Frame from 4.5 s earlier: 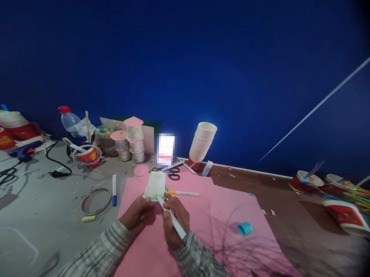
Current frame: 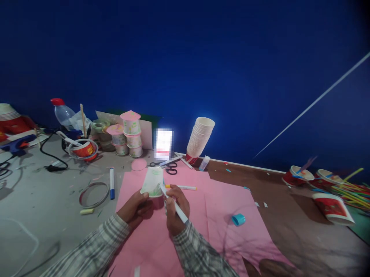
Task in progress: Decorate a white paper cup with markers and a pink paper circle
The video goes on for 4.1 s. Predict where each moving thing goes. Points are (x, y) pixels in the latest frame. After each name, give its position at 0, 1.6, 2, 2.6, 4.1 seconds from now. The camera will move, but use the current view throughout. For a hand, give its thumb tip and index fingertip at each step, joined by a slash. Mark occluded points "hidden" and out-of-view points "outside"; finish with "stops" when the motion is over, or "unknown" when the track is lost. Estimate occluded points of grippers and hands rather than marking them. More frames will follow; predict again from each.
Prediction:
white paper cup with green drawings: (153, 182) (158, 187) (161, 191) (163, 190) (153, 180)
white marker pen: (174, 204) (181, 193) (179, 192) (181, 192) (171, 216)
left hand: (149, 193)/(152, 193) (146, 192)/(162, 196) (148, 196)/(161, 206) (155, 207)/(164, 189) (146, 187)/(150, 195)
right hand: (170, 198)/(166, 196) (174, 188)/(178, 176) (172, 188)/(176, 176) (172, 187)/(180, 175) (163, 208)/(154, 205)

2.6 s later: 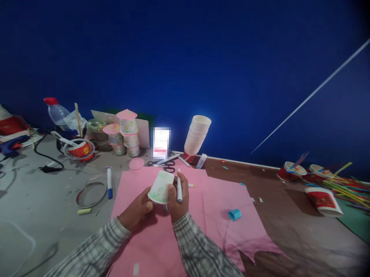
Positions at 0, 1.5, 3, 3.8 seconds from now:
white paper cup with green drawings: (161, 187) (151, 178) stops
white marker pen: (179, 189) (169, 212) (170, 209) (175, 208)
left hand: (153, 203)/(162, 187) (144, 185)/(148, 192) stops
right hand: (170, 184)/(177, 172) (161, 205)/(152, 202) (163, 202)/(154, 199) (168, 198)/(159, 195)

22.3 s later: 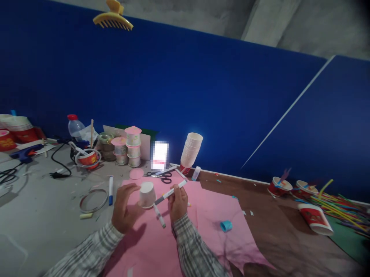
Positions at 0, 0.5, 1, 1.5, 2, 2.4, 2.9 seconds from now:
white marker pen: (171, 192) (167, 194) (206, 176) (169, 186) (168, 188) (166, 190) (164, 194)
left hand: (141, 201)/(141, 187) (153, 207)/(155, 202) (149, 202)/(156, 207) (140, 203)/(139, 189) (151, 207)/(142, 179) (148, 202)/(137, 179) (146, 203)/(136, 179)
right hand: (176, 185)/(171, 190) (165, 189)/(162, 195) (209, 172)/(199, 167) (164, 191)/(165, 182) unknown

